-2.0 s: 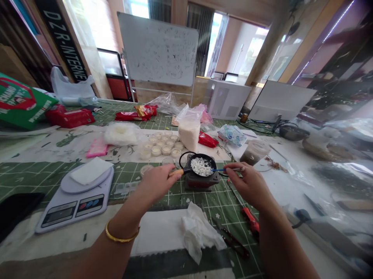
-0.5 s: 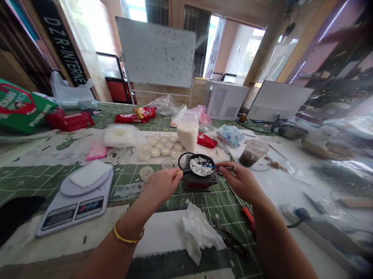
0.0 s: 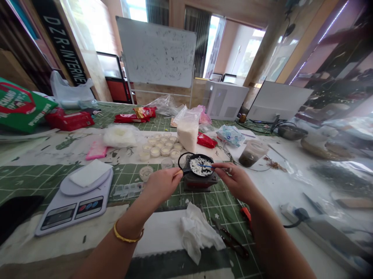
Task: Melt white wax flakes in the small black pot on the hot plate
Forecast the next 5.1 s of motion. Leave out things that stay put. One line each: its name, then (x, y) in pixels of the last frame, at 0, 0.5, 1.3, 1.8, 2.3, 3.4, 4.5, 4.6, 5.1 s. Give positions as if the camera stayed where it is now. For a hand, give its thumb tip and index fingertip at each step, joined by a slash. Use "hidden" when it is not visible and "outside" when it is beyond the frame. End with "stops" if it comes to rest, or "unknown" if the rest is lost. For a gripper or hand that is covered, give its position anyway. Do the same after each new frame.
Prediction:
thin blue stirring stick: (212, 167) (220, 167) (218, 165) (210, 171) (212, 169) (220, 169) (211, 173) (215, 170) (219, 172)
right hand: (220, 168)/(214, 165) (223, 169)/(217, 167) (223, 165)/(219, 165) (219, 170)/(213, 167) (221, 169)/(216, 167) (228, 166)/(223, 165) (220, 172)/(214, 170) (222, 171)/(217, 170) (227, 169)/(221, 169)

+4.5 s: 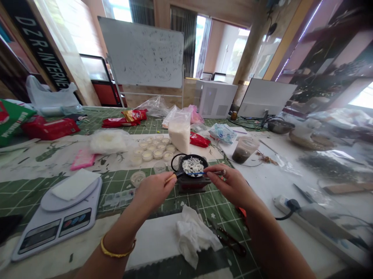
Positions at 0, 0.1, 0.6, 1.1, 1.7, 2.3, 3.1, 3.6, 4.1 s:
thin blue stirring stick: (203, 174) (206, 171) (211, 172) (215, 163) (206, 162) (205, 159) (206, 164) (206, 168) (217, 162)
right hand: (212, 172)/(206, 170) (214, 171)/(208, 170) (218, 169)/(213, 169) (220, 163)/(216, 163) (212, 162)/(207, 161) (210, 161)/(206, 158) (213, 165)/(209, 163) (214, 167)/(210, 166) (221, 162)/(218, 162)

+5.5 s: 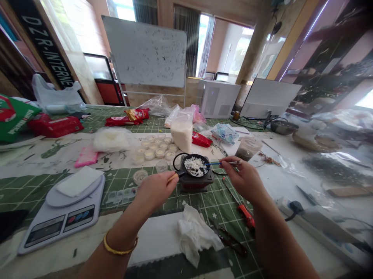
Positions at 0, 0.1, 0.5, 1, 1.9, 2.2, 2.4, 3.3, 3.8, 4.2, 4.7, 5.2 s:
thin blue stirring stick: (217, 163) (219, 166) (213, 172) (207, 168) (211, 163) (204, 169) (213, 165) (202, 170) (200, 170) (208, 165) (207, 166) (206, 172)
right hand: (222, 164)/(218, 164) (222, 165)/(219, 166) (217, 169)/(214, 169) (214, 171)/(209, 169) (216, 165)/(212, 163) (213, 169)/(207, 167) (214, 166)/(210, 163) (210, 174)/(203, 170) (208, 176)/(200, 171) (213, 171)/(206, 167) (210, 173)/(204, 168) (214, 180)/(205, 174)

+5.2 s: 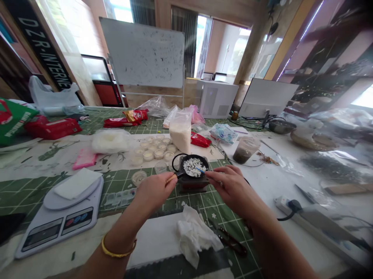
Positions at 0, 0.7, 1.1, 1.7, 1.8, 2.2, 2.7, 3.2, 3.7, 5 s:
thin blue stirring stick: (205, 172) (203, 173) (202, 173) (203, 176) (209, 169) (211, 169) (213, 169) (207, 173) (207, 168) (212, 171)
right hand: (212, 180)/(204, 175) (211, 181)/(203, 175) (210, 182)/(201, 177) (212, 178)/(205, 176) (215, 174)/(209, 172) (217, 170)/(211, 169) (219, 169)/(215, 168) (214, 173)/(208, 172) (214, 173)/(208, 170) (217, 173)/(212, 170)

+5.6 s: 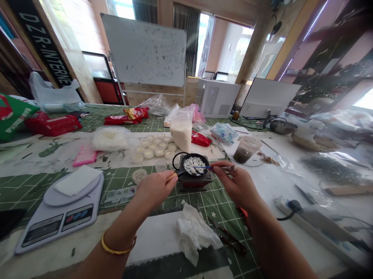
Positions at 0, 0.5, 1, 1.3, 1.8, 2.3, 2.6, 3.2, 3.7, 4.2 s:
thin blue stirring stick: (209, 167) (213, 162) (206, 163) (199, 171) (205, 169) (206, 165) (206, 164) (217, 165) (212, 169) (206, 169)
right hand: (217, 169)/(212, 167) (215, 165)/(210, 162) (210, 165)/(205, 162) (208, 171)/(202, 168) (212, 171)/(206, 169) (211, 169)/(204, 166) (211, 169)/(204, 166) (219, 166)/(214, 165) (217, 169)/(211, 167) (212, 171)/(206, 168)

